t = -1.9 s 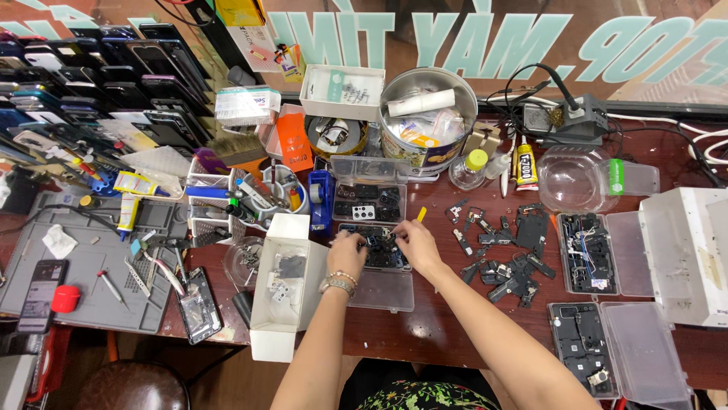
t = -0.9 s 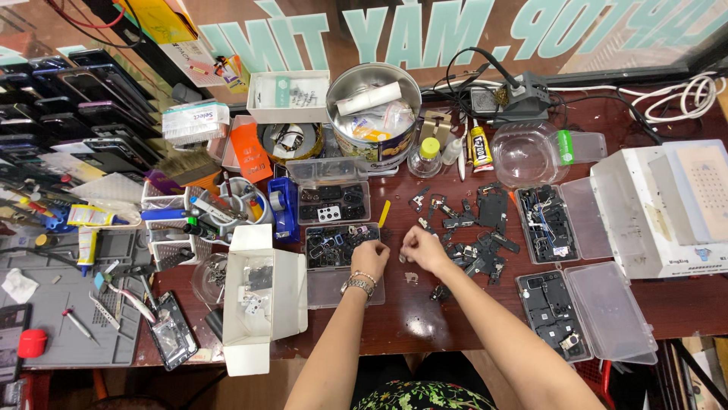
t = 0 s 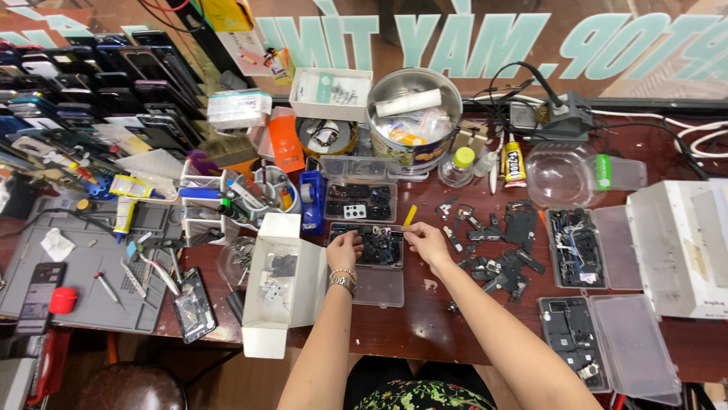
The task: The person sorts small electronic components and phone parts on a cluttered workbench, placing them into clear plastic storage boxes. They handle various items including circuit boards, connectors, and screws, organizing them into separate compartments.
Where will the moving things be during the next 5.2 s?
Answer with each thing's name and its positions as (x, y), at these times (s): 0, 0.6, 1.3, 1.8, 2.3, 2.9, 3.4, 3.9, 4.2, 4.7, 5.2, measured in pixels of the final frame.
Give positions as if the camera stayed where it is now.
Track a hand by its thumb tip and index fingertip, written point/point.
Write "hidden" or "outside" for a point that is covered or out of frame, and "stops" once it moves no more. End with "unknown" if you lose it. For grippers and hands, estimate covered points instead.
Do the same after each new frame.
small black camera bracket: hidden hidden hidden hidden (499, 224) (479, 222) (446, 234) (387, 230) hidden hidden hidden
left hand: (350, 228)/(358, 229) (356, 221)/(354, 225) (392, 228)/(393, 231) (456, 232)/(454, 232) (463, 236)/(462, 235) (475, 229)/(473, 225) (439, 239)/(438, 237) (356, 237)/(358, 231) (363, 248)/(368, 232) (388, 241)/(389, 229) (454, 251)/(452, 247)
right hand: (405, 234)/(403, 233) (400, 218)/(403, 214) (426, 240)/(433, 238) (513, 235)/(518, 229) (503, 228)/(512, 226) (487, 225)/(484, 223) (457, 228)/(451, 222) (395, 235)/(397, 229) (390, 235)/(387, 230) (405, 241)/(403, 232) (500, 255)/(502, 246)

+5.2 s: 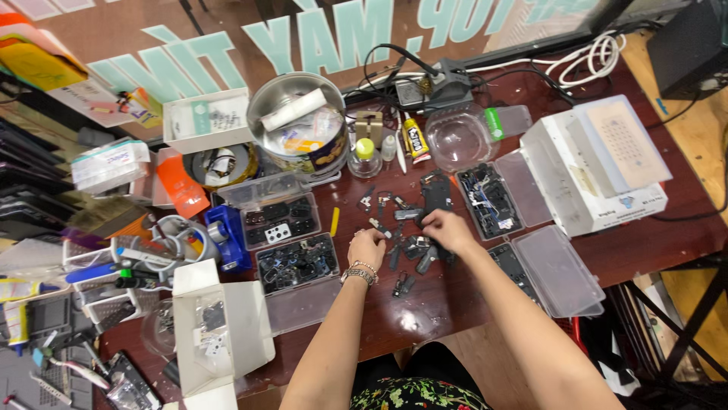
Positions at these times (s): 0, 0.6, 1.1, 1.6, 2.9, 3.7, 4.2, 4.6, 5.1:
black phone speaker module: (403, 285) (403, 285) (403, 285) (400, 264) (543, 304) (542, 304) (537, 305) hidden hidden
left hand: (383, 241)/(381, 238) (391, 252)/(390, 248) (403, 280)/(395, 273) (390, 252)/(389, 252) (535, 307)/(534, 295) (531, 307)/(532, 290) (533, 301)/(538, 299) (518, 269)/(519, 265) (436, 232)/(427, 223)
right hand: (424, 230)/(424, 220) (425, 243)/(426, 229) (413, 260)/(412, 251) (416, 275)/(419, 264) (555, 315)/(563, 310) (563, 313)/(568, 314) (548, 312)/(560, 309) (539, 271)/(540, 271) (451, 241)/(453, 229)

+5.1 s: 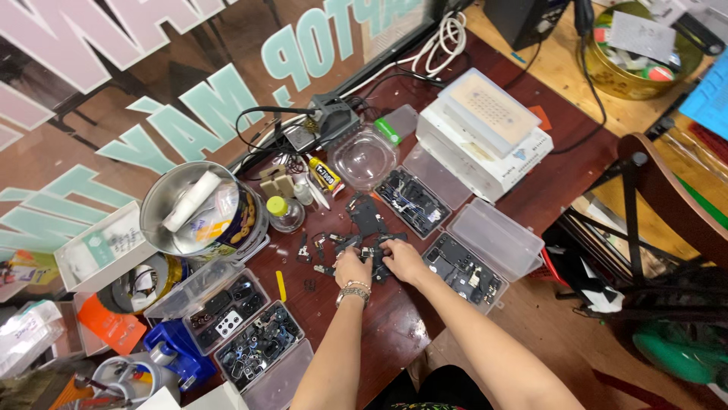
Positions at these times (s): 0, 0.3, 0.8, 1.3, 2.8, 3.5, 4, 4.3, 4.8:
black and silver phone part: (378, 253) (373, 253) (391, 237) (466, 249) (441, 264) hidden hidden hidden hidden
thin black phone part: hidden hidden hidden hidden hidden (373, 266) (373, 266) (387, 254) (455, 241)
left hand: (368, 258)/(358, 253) (367, 261)/(361, 257) (386, 246)/(383, 240) (442, 251)/(440, 244) (427, 261)/(427, 254) (364, 273)/(357, 264) (367, 276)/(363, 268) (377, 249)/(375, 243) (422, 249)/(423, 247)
right hand: (386, 259)/(384, 247) (379, 260)/(374, 248) (396, 241)/(391, 232) (472, 252)/(472, 246) (447, 269)/(453, 254) (386, 271)/(385, 251) (378, 270)/(378, 259) (396, 260)/(396, 254) (465, 250)/(465, 243)

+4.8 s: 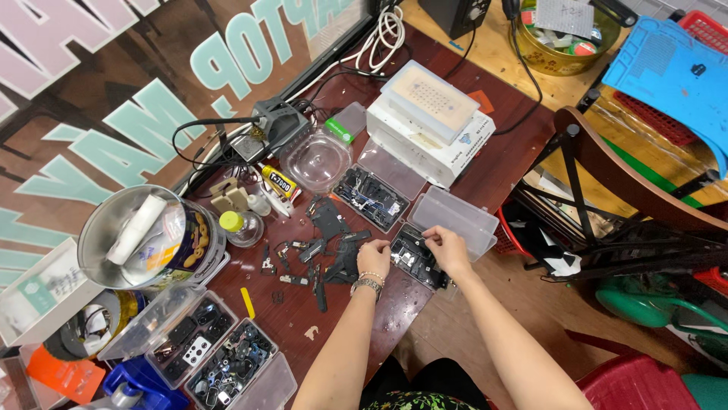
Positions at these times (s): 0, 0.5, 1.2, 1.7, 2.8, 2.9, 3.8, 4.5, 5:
clear hinged plastic box: (454, 222) (455, 215) (473, 221) (394, 183) (308, 272) (315, 271) (335, 262) (278, 279) (230, 335)
left hand: (387, 246)/(387, 243) (424, 202)/(423, 197) (434, 214)/(432, 202) (385, 198)/(384, 196) (325, 266)/(274, 270) (329, 266)/(282, 264) (268, 284)/(298, 272) (238, 309)/(224, 306) (188, 362)/(169, 359)
right hand: (427, 241)/(426, 234) (448, 187)/(444, 185) (509, 208)/(504, 203) (441, 184)/(440, 174) (341, 274)/(339, 276) (347, 272)/(342, 267) (388, 257)/(379, 248) (345, 296)/(337, 277) (299, 319)/(267, 299)

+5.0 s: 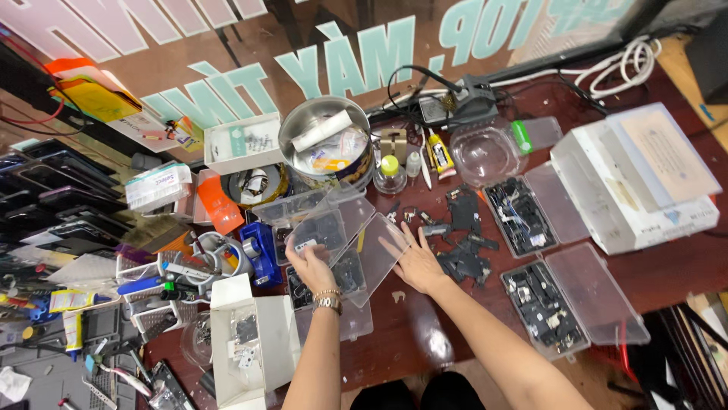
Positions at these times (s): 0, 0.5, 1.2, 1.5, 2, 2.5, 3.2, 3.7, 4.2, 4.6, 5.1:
clear hinged plastic box: (345, 246) (348, 241) (403, 205) (405, 207) (410, 213) (390, 220) (399, 216) stops
narrow speaker module with metal plate: (433, 241) (433, 241) (433, 241) (433, 241) hidden hidden hidden (428, 253) (410, 242) (397, 240) (381, 238)
left hand: (307, 245)/(294, 234) (310, 244)/(301, 231) (363, 198)/(366, 187) (371, 208)/(360, 188) (388, 253)/(378, 238) (361, 249)/(357, 247) (383, 252)/(382, 249) (415, 259)/(415, 255) (380, 245)/(379, 244) (392, 238)/(390, 236) (428, 238)/(427, 236)
right hand: (396, 270)/(382, 238) (410, 246)/(408, 221) (440, 216)/(448, 197) (448, 212)/(446, 204) (456, 211)/(452, 204) (433, 222)/(432, 208) (396, 244)/(394, 237) (442, 258)/(443, 249) (419, 248)/(418, 243) (423, 229)/(424, 221) (468, 243)/(467, 232)

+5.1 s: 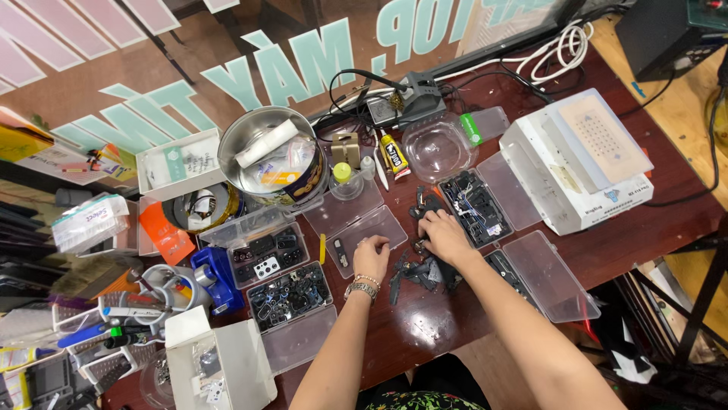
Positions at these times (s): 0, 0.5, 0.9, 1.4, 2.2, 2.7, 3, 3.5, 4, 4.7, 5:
small black module with silver patch: hidden (434, 231) (412, 228) (409, 231) (372, 233) stops
oblong black phone module: hidden hidden hidden hidden hidden (438, 233) (427, 231) (417, 238) (365, 244) (360, 236) hidden
left hand: (386, 244)/(386, 242) (404, 237)/(404, 235) (383, 238)/(383, 235) (375, 239)/(374, 236) (366, 236)/(362, 234) (399, 232)/(401, 229) (422, 237)/(422, 229) (417, 248)/(415, 243) (364, 251)/(360, 247) (368, 242)/(360, 235) (403, 238)/(399, 233)
right hand: (426, 245)/(424, 234) (440, 232)/(444, 226) (412, 234)/(419, 222) (410, 238)/(415, 221) (392, 224)/(396, 213) (433, 240)/(441, 234) (429, 225)/(431, 223) (422, 240)/(422, 235) (376, 247)/(377, 245) (401, 231)/(405, 224) (426, 231)/(439, 208)

